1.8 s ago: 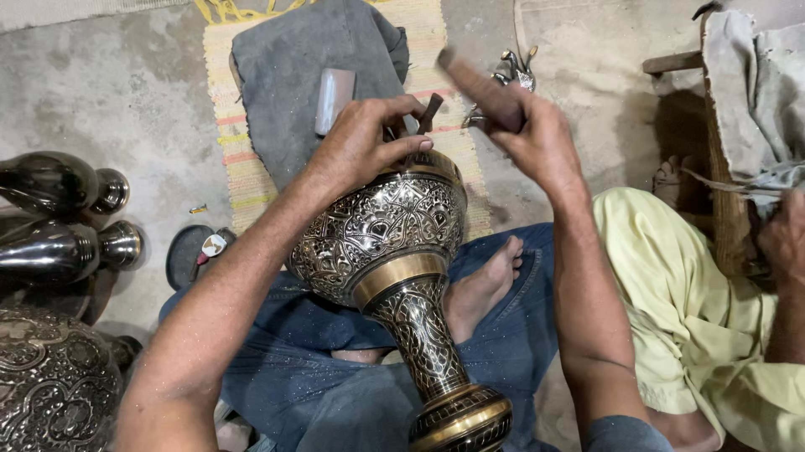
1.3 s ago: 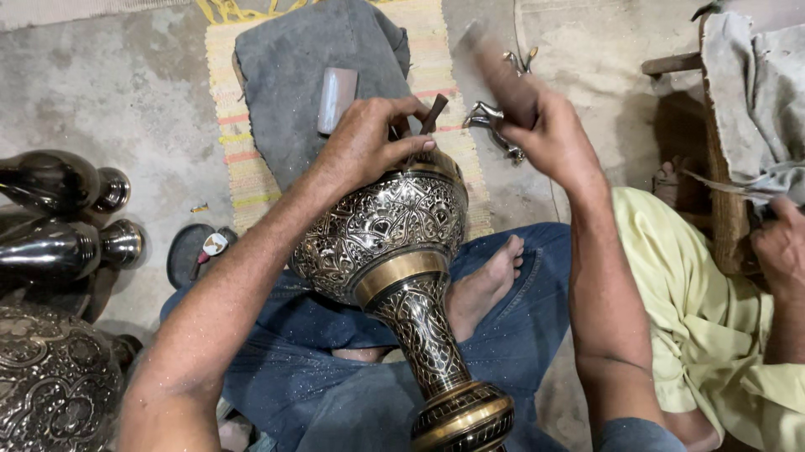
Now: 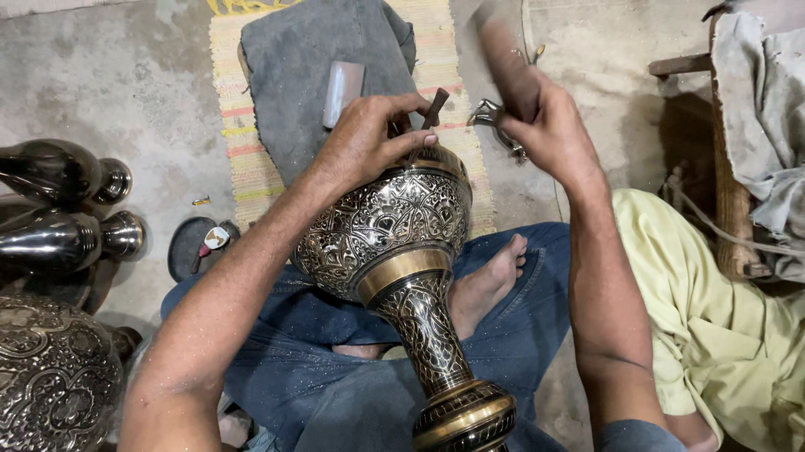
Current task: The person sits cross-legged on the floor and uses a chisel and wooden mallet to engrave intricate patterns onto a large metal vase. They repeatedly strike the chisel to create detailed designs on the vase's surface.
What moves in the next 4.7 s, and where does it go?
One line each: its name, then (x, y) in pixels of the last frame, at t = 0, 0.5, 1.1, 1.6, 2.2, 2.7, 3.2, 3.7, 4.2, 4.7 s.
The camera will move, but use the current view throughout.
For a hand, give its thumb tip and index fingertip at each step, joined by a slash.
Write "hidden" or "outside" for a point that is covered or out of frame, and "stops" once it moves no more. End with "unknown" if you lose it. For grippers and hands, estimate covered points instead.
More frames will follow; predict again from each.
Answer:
wooden mallet stick: (511, 73) (495, 89) (493, 88) (482, 91) (477, 94) (479, 84) (498, 73) (470, 95) (470, 92) (489, 64)
left hand: (432, 143)/(430, 112) (425, 144)/(423, 117) (426, 144)/(422, 117) (426, 145)/(422, 117) (427, 143)/(425, 115) (421, 145)/(420, 117) (420, 146)/(418, 120) (417, 146)/(416, 123) (418, 146)/(415, 119) (418, 141)/(413, 111)
right hand: (503, 130)/(508, 99) (493, 127)/(501, 98) (493, 133)/(494, 79) (488, 129)/(500, 75) (490, 123)/(495, 96) (492, 125)/(495, 94) (481, 127)/(487, 79) (485, 126)/(490, 87) stops

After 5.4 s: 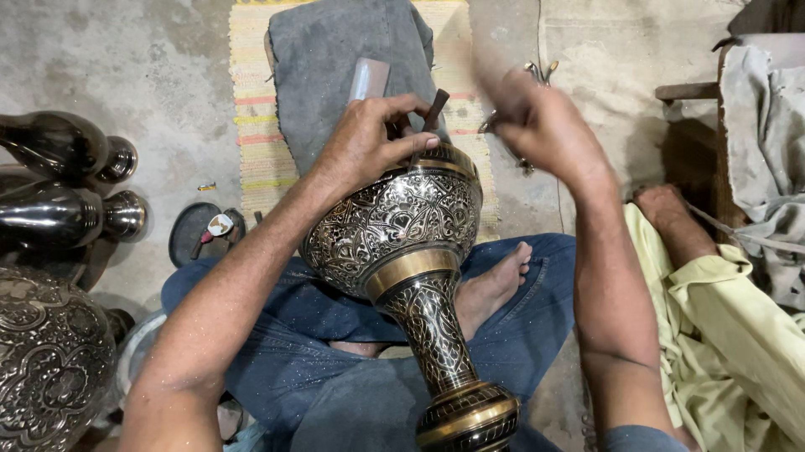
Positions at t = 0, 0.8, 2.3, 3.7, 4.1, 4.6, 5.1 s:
small metal chisel: (434, 112) (428, 112) (419, 115) (412, 110) (393, 114) (287, 272) (398, 332)
wooden mallet stick: (503, 88) (492, 76) (474, 93) (501, 46) (465, 98) (552, 294) (522, 233)
left hand: (426, 150)/(420, 125) (424, 147)/(422, 122) (424, 141)/(411, 108) (413, 143)/(410, 120) (393, 138)/(392, 123) (281, 269)/(289, 262) (393, 325)/(407, 333)
right hand: (494, 126)/(499, 87) (503, 120)/(510, 92) (494, 124)/(497, 91) (487, 102)/(496, 75) (488, 127)/(494, 95) (528, 291)/(533, 288) (504, 215)/(506, 200)

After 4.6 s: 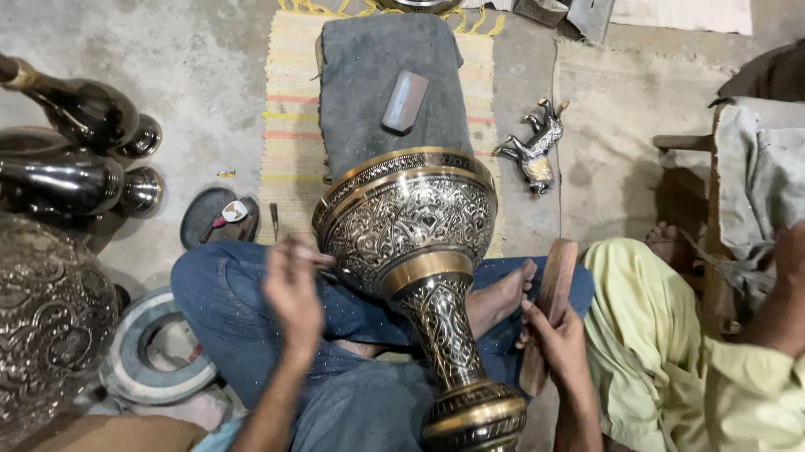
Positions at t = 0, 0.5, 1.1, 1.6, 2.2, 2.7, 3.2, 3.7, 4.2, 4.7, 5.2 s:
large engraved metal vase: (421, 261) (430, 266) (432, 254) (433, 252) (423, 259) (426, 269) (423, 239) (412, 231) (409, 254) (391, 258) (391, 262)
small metal chisel: (306, 255) (404, 328) hidden hidden hidden hidden hidden (398, 315) (357, 247) (304, 159) (263, 205)
wooden mallet stick: (550, 308) (527, 247) (524, 230) (533, 201) (519, 417) (475, 432) (478, 416) (487, 402) (503, 312) (474, 213) (409, 169)
left hand: (302, 251)/(309, 246) (401, 318)/(411, 331) (444, 351)/(435, 313) (437, 335)/(431, 307) (431, 330)/(434, 313) (432, 323)/(435, 309) (431, 308)/(427, 287) (423, 322)/(409, 304) (310, 191)/(305, 188) (308, 155)/(316, 169) (268, 189)/(270, 203)
right hand: (528, 303)/(532, 302) (513, 228)/(513, 216) (518, 211)/(519, 193) (515, 193)/(517, 168) (488, 411)/(507, 391) (465, 432)/(474, 394) (472, 429)/(465, 366) (488, 416)/(455, 362) (480, 301)/(475, 288) (453, 196)/(459, 178) (378, 210)/(418, 151)

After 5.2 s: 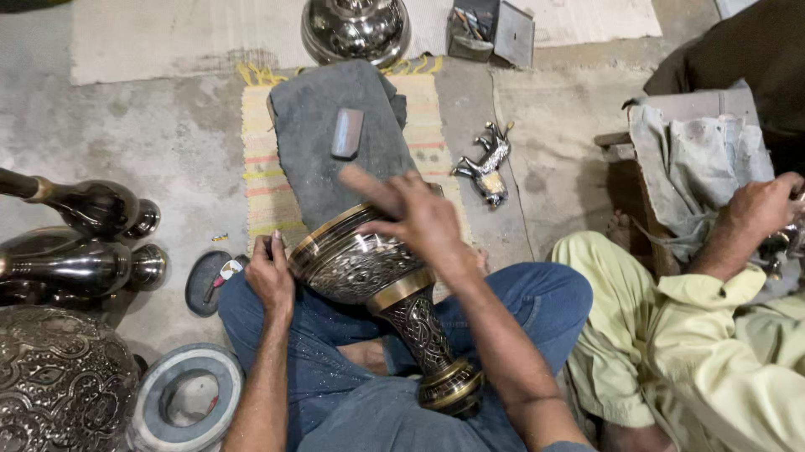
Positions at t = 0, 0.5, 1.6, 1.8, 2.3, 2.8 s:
small metal chisel: (272, 247) (301, 239) hidden hidden hidden hidden
wooden mallet stick: (384, 197) (468, 216) (460, 289) (441, 298) (437, 296) (480, 292)
grey cloth cushion: (342, 138) (342, 138) (342, 138) (343, 144) (330, 155) (333, 156)
left hand: (273, 233)/(277, 245) (319, 229)/(313, 227) (289, 190)/(288, 179) (300, 161)/(275, 160) (323, 197)/(311, 195) (269, 201)/(251, 192)
right hand: (364, 234)/(389, 181) (442, 206)/(453, 188) (429, 294)/(447, 266) (417, 326)/(437, 288) (416, 317)/(437, 283) (459, 292)/(466, 287)

